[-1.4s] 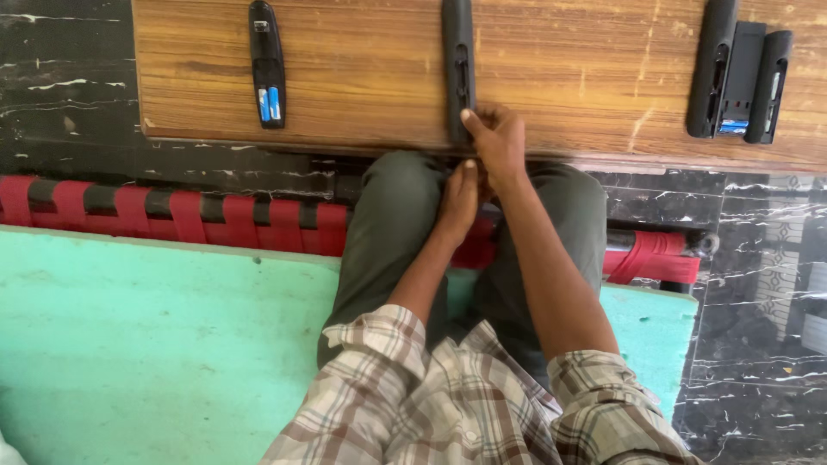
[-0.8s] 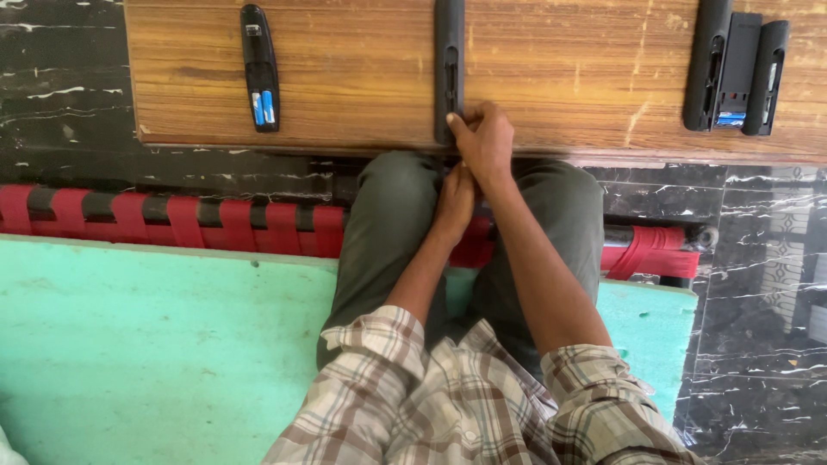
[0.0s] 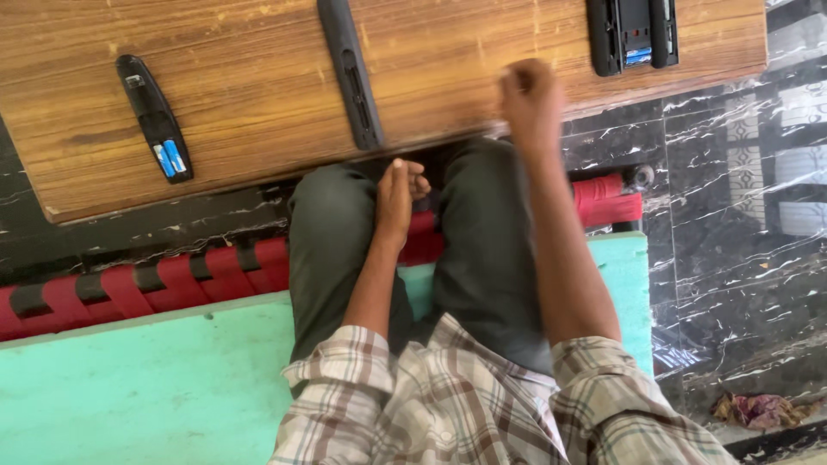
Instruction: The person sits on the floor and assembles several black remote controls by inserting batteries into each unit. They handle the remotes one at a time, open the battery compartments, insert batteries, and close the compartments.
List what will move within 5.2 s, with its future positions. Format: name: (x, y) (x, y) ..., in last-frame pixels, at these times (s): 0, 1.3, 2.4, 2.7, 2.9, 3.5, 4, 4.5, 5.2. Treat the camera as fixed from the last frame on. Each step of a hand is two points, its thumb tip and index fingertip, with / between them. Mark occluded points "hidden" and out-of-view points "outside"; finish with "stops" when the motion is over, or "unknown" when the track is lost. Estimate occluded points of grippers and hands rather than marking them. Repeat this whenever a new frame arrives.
short dark grey remote: (663, 21) (670, 23) (372, 126) (355, 139) (366, 140) (386, 138) (382, 140) stops
small grey battery: hidden hidden (400, 144) (380, 158) (384, 160) (396, 160) hidden hidden (404, 161)
small grey battery: (667, 9) hidden (368, 124) (357, 139) (368, 142) (389, 141) (384, 142) stops
left hand: (398, 162)/(420, 171) (405, 165)/(423, 179) (347, 125)/(395, 114) (346, 129)/(382, 110) (358, 128)/(392, 118) (373, 132)/(400, 129) (369, 131)/(395, 139) stops
right hand: (506, 73)/(508, 71) (658, 53)/(696, 36) (406, 164)/(411, 154) (382, 191)/(389, 173) (395, 186)/(409, 161) (399, 195)/(395, 162) (398, 195)/(390, 165) (397, 196)/(392, 168) (405, 160)/(418, 150)

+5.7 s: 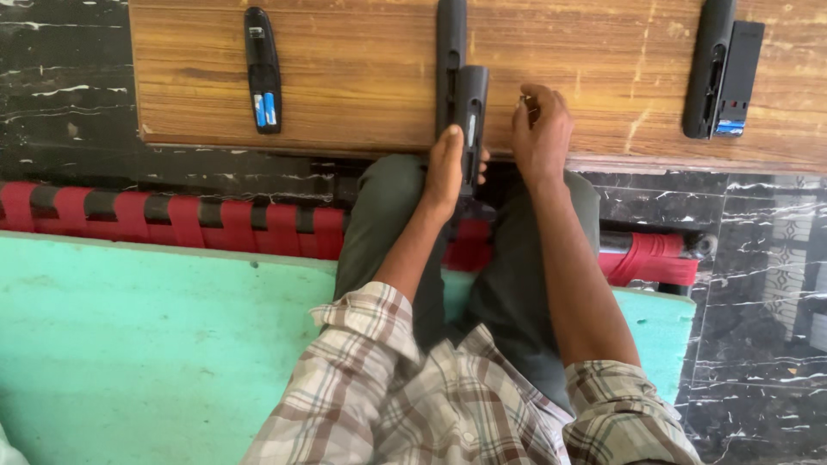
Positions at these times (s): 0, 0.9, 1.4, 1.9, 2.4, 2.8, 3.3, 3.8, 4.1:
small grey battery: (472, 129) (472, 132) (472, 133) (477, 138) (480, 139) (511, 125) (542, 110) hidden hidden
right hand: (522, 103)/(526, 88) (502, 119)/(510, 101) (474, 151)/(481, 121) (480, 154)/(486, 125) (481, 152)/(494, 130) (529, 107)/(541, 103) (540, 111)/(552, 93) (539, 106)/(549, 102) (512, 122)/(513, 122)

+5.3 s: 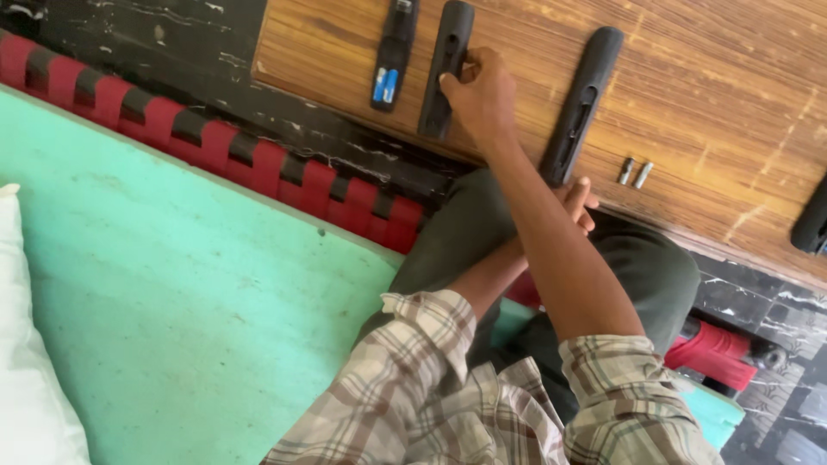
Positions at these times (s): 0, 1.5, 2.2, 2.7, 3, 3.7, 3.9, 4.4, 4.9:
small grey battery: (642, 174) (642, 174) (657, 172) (612, 202) (608, 208) (598, 220) (599, 214) (599, 198) (599, 203)
left hand: (584, 178)/(591, 204) (606, 206)/(602, 217) (604, 210)/(601, 214) (622, 230)/(622, 217) (622, 239)/(619, 233) (623, 240)/(619, 237) (623, 231)/(617, 232) (623, 220)/(625, 208) (624, 226)/(618, 217)
right hand: (445, 77)/(467, 56) (670, 185)/(689, 162) (661, 179)/(672, 174) (622, 223)/(633, 225) (631, 218)/(627, 233) (630, 217)/(618, 231) (624, 220)/(618, 225) (633, 219)/(623, 217) (625, 217)/(619, 223)

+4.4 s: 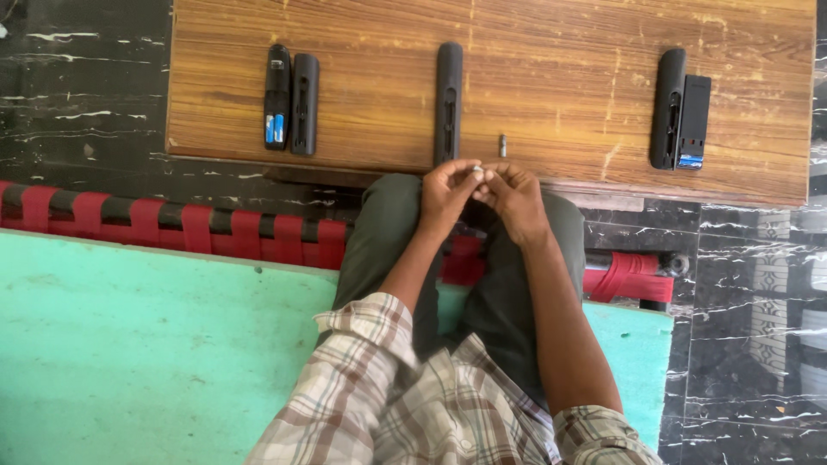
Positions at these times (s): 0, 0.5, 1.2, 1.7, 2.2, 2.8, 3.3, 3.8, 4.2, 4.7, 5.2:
small grey battery: (477, 171) (479, 174) (482, 180) (471, 171) (474, 178) (473, 173) (472, 169) (475, 171) (477, 172) (480, 173) (466, 156)
left hand: (480, 173)/(480, 165) (482, 177)/(476, 172) (484, 182)/(480, 176) (477, 170)/(476, 164) (468, 164)/(477, 185) (460, 160)/(471, 182) (480, 175)/(475, 170) (486, 184)/(475, 188) (485, 181)/(475, 191) (469, 182)/(474, 177) (460, 177)/(422, 148)
right hand: (489, 171)/(483, 172) (481, 171)/(481, 178) (487, 171)/(482, 176) (484, 169)/(475, 170) (486, 175)/(483, 179) (468, 187)/(466, 175) (480, 175)/(481, 174) (481, 171)/(482, 180) (479, 172)/(482, 180) (485, 170)/(484, 174) (475, 158)/(471, 149)

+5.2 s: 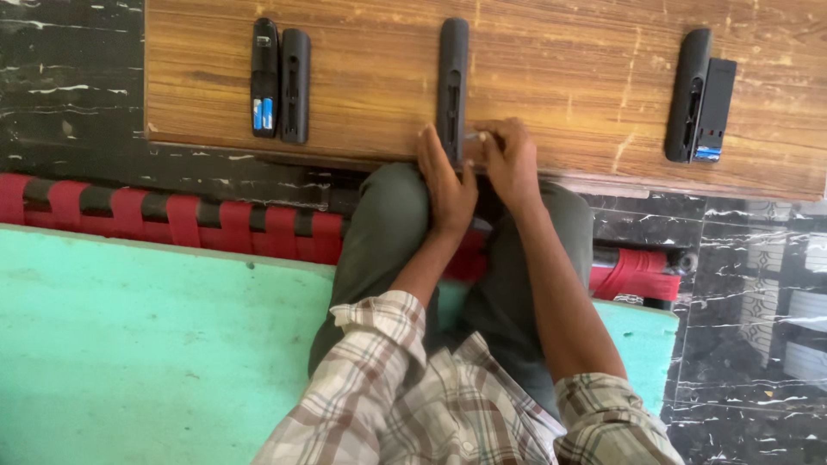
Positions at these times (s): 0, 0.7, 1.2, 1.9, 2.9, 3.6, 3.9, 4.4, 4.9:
small grey battery: (513, 129) (513, 129) (513, 129) (513, 129) hidden (486, 164) stops
small grey battery: (476, 136) hidden hidden hidden (450, 131) (457, 135) stops
left hand: (468, 158)/(429, 125) (459, 163)/(425, 126) (461, 164)/(427, 128) (458, 162)/(430, 129) (466, 168)/(438, 128) (476, 168)/(480, 154) (476, 167)/(480, 155) (481, 169)/(484, 154) (491, 170)/(488, 156)
right hand: (486, 137)/(481, 128) (449, 125)/(451, 115) (451, 125)/(452, 117) (454, 127)/(451, 122) (510, 136)/(516, 130) (483, 168)/(494, 160) (483, 167)/(493, 161) (498, 154)/(497, 157) (498, 151)/(494, 163)

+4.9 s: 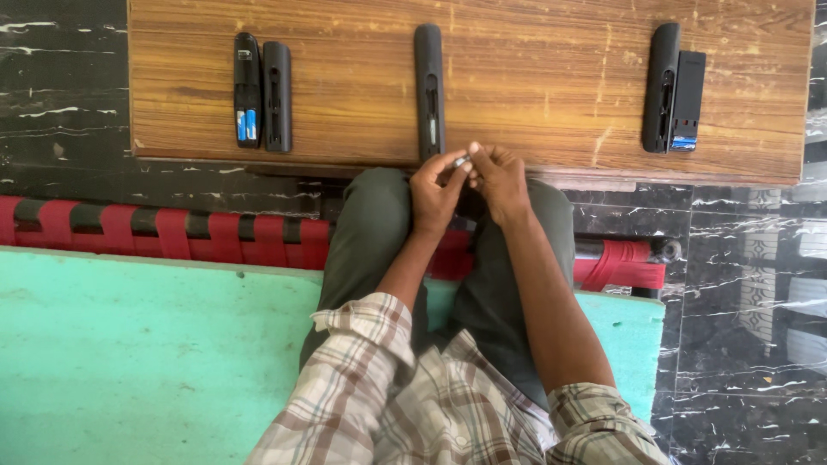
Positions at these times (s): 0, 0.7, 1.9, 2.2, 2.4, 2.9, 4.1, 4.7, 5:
small grey battery: (463, 160) hidden (459, 153) (458, 152) (458, 150) (437, 102) (428, 111) (431, 111) (422, 110)
left hand: (468, 164)/(465, 150) (461, 162)/(456, 157) (451, 152)/(464, 153) (449, 151)/(465, 159) (448, 151)/(458, 151) (451, 157)/(420, 135) (444, 155)/(422, 136) (441, 165)/(409, 137) (446, 162)/(411, 138)
right hand: (474, 145)/(471, 157) (457, 161)/(454, 165) (471, 151)/(469, 143) (468, 148)/(476, 141) (469, 142)/(476, 136) (441, 96)/(448, 87) (431, 104)/(428, 100) (434, 123)/(449, 113) (437, 124)/(454, 121)

